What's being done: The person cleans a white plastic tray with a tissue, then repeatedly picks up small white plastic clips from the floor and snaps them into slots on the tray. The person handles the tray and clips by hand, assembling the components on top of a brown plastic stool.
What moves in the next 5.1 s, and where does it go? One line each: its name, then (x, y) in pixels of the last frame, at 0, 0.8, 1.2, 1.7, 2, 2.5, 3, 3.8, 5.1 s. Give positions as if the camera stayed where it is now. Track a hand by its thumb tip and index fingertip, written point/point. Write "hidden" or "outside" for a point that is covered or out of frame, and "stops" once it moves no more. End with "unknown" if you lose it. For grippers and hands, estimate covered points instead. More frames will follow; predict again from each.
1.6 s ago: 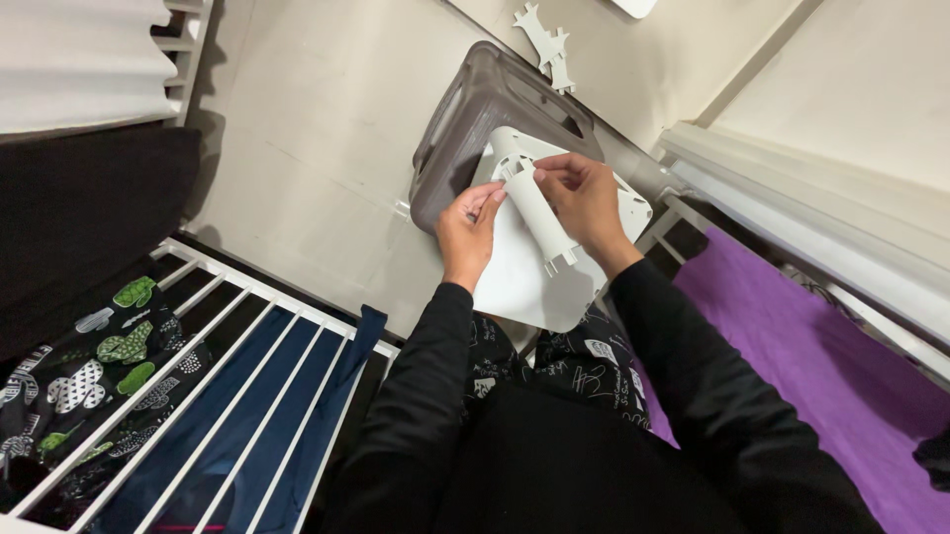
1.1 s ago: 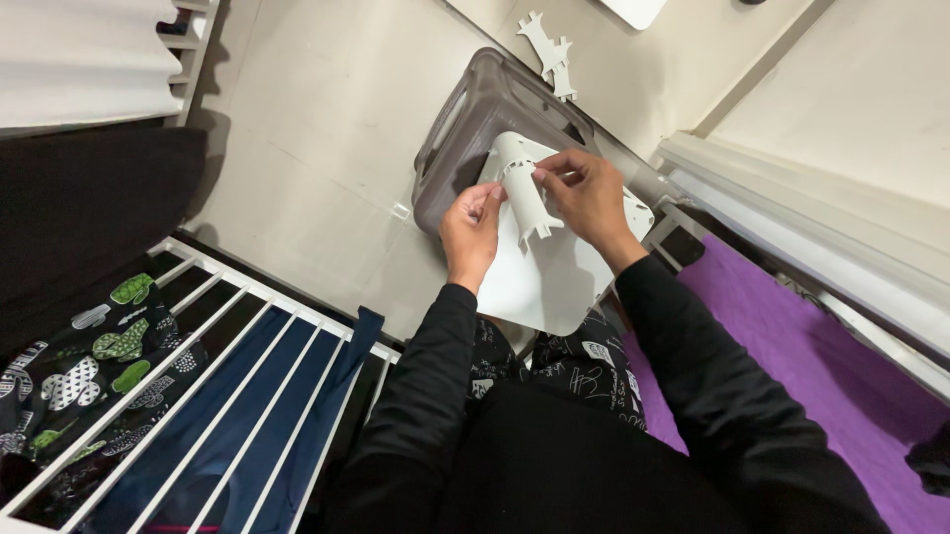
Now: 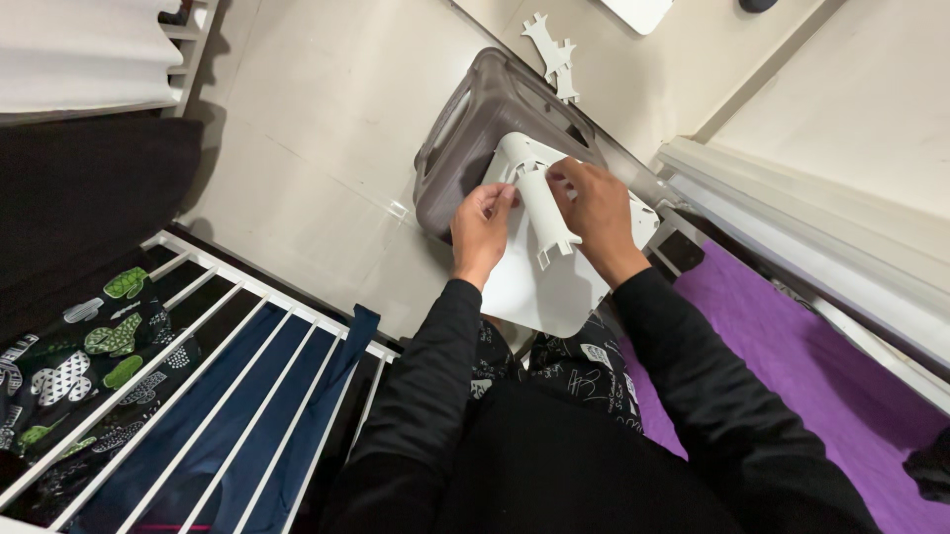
white curved plastic clip: (545, 215) (544, 199) (541, 189) (541, 193) (541, 198) (539, 190) (535, 183) (434, 72) (434, 72)
left hand: (510, 188)/(508, 190) (517, 189)/(515, 164) (518, 190)/(508, 174) (517, 185)/(509, 181) (516, 186)/(508, 178) (517, 182)/(515, 176) (512, 183)/(508, 177) (472, 196)/(467, 196) (364, 249)/(359, 246)
right hand: (549, 181)/(555, 174) (555, 185)/(550, 170) (561, 170)/(557, 165) (554, 174)/(550, 164) (553, 175)/(546, 164) (554, 171)/(546, 164) (551, 167)/(542, 160) (660, 229)/(670, 213) (503, 318)/(518, 305)

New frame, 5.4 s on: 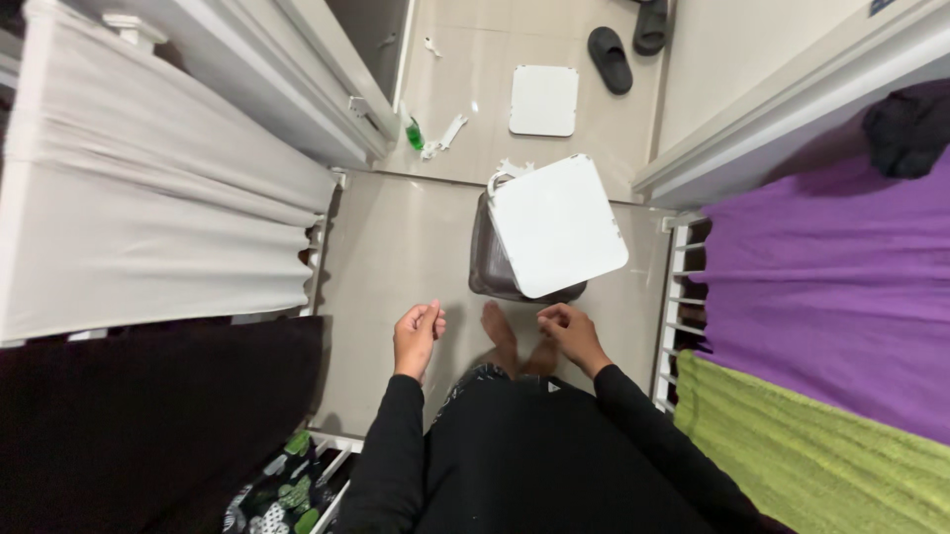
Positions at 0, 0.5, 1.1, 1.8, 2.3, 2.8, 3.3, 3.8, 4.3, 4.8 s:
white curved plastic clip: (453, 131) (453, 131) (453, 131) (453, 131) (430, 161) (365, 161) (279, 183) (333, 308) (472, 382) (537, 379)
left hand: (435, 305)/(442, 318) (330, 308)/(334, 315) (276, 256)/(274, 269) (361, 173)/(360, 177) (363, 181)/(364, 182) (298, 136)/(304, 144) (192, 116)/(226, 126) (254, 244)/(283, 263) (480, 352)/(493, 372) (593, 350)/(602, 351)
right hand: (542, 321)/(541, 320) (446, 305)/(440, 302) (354, 243)/(354, 241) (409, 172)/(411, 173) (403, 144)/(412, 152) (341, 140)/(352, 142) (198, 154)/(209, 131) (290, 310)/(298, 295) (500, 394)/(503, 382) (617, 387)/(614, 378)

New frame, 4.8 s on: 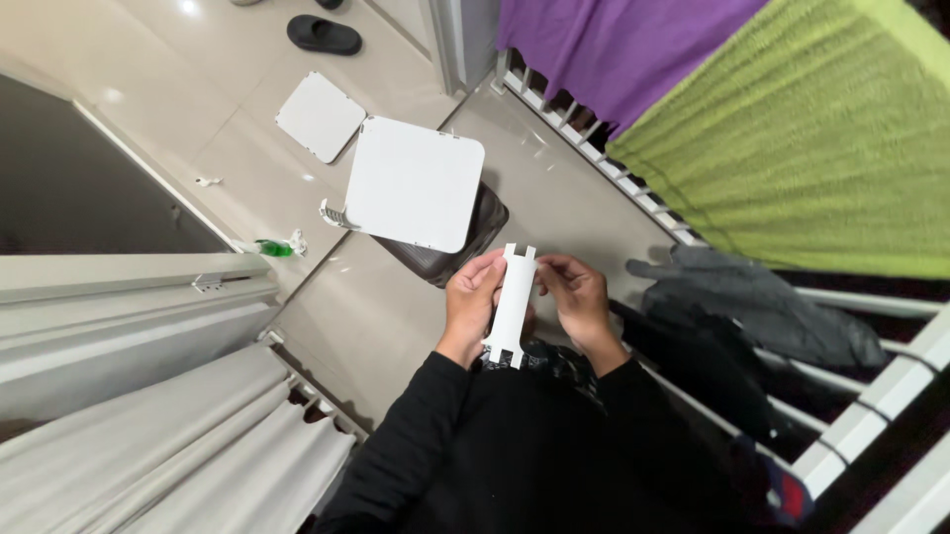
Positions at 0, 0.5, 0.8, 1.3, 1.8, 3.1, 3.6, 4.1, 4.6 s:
white curved plastic clip: (512, 306) (491, 238) (471, 214) (458, 145) (450, 145) (426, 136) (422, 133) (419, 121) (419, 122)
left hand: (499, 261)/(509, 254) (456, 188)/(458, 184) (424, 187)/(424, 179) (408, 129)/(407, 133) (399, 122)/(399, 126) (391, 118)/(390, 125) (385, 109)/(389, 120) stops
right hand: (542, 266)/(536, 262) (497, 185)/(492, 184) (453, 166)/(453, 171) (427, 106)/(425, 108) (421, 107)/(417, 107) (413, 102)/(415, 107) stops

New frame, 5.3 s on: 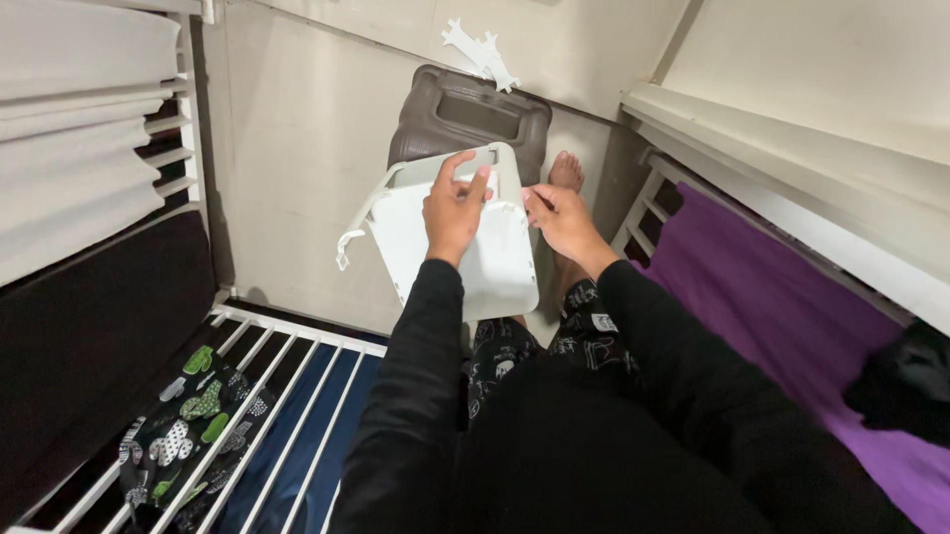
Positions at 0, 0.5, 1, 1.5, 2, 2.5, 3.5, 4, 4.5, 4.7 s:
white curved plastic clip: (506, 190) (499, 135) stops
white flat plastic clip: (471, 46) (471, 46) (471, 46) (471, 46) (471, 46) (471, 46) (471, 46) (436, 92) outside outside
left hand: (487, 173)/(474, 158) (394, 296)/(398, 309) (299, 388)/(306, 390) (232, 404)/(237, 398) (61, 330)/(87, 326) outside outside outside outside outside
right hand: (525, 196)/(522, 200) (537, 236)/(541, 228) (504, 341)/(510, 338) (388, 384)/(395, 374) (231, 335)/(235, 322) (20, 288)/(23, 280) outside outside outside outside

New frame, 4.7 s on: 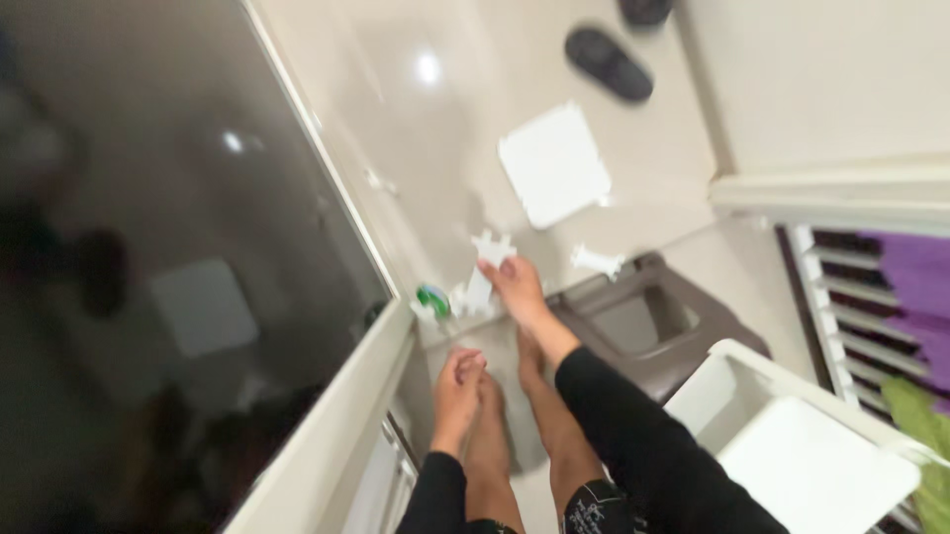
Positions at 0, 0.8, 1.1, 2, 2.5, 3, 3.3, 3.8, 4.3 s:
white flat plastic clip: (485, 270) (595, 333) (688, 393) outside outside outside outside outside outside
left hand: (481, 362)/(478, 356) (604, 449)/(600, 431) outside outside outside outside outside outside outside
right hand: (483, 264)/(491, 274) (786, 466)/(762, 432) outside outside outside outside outside outside outside

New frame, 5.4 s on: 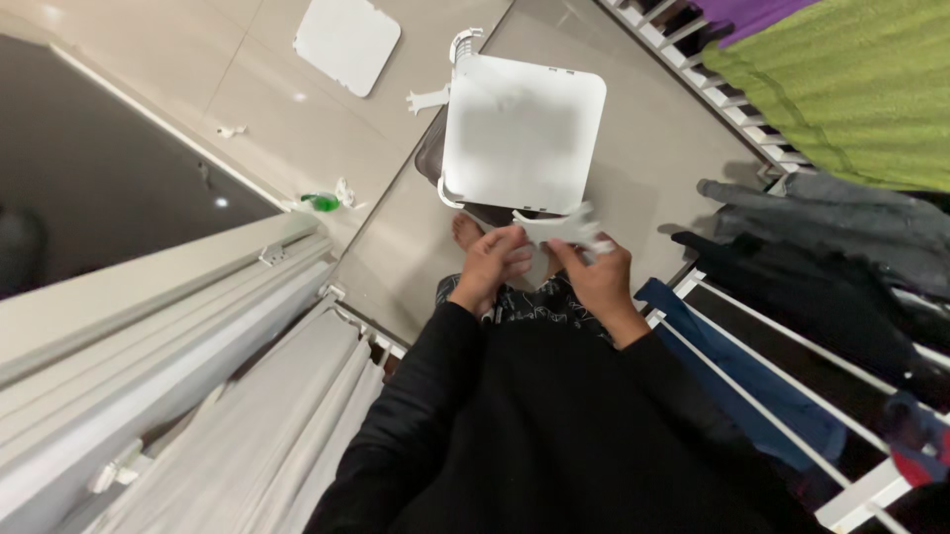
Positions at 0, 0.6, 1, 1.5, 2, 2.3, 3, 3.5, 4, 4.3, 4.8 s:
white flat plastic clip: (561, 230) (525, 253) (530, 242) (530, 241) (535, 233) (537, 214) (538, 217) (518, 243) (523, 243) (523, 236) (470, 242)
white square plastic tray: (522, 135) (522, 135) (522, 135) (522, 135) (522, 135) (522, 135) (522, 135) (513, 139) (524, 141) (520, 130) (467, 148)
left hand: (512, 228)/(522, 230) (504, 213)/(508, 222) (507, 206)/(512, 207) (509, 206)/(511, 206) (512, 196)/(516, 202) (513, 194)/(509, 205) (512, 197)/(509, 205) (497, 218)/(493, 224) (501, 217)/(506, 227) (498, 209)/(503, 218) (424, 263)/(428, 265)
right hand: (557, 242)/(559, 226) (543, 220)/(542, 210) (549, 207)/(547, 203) (550, 209)/(549, 204) (552, 204)/(550, 204) (553, 201)/(558, 206) (552, 202)/(554, 193) (535, 229)/(539, 225) (536, 231)/(540, 227) (535, 223)/(539, 218) (541, 227)/(545, 216)

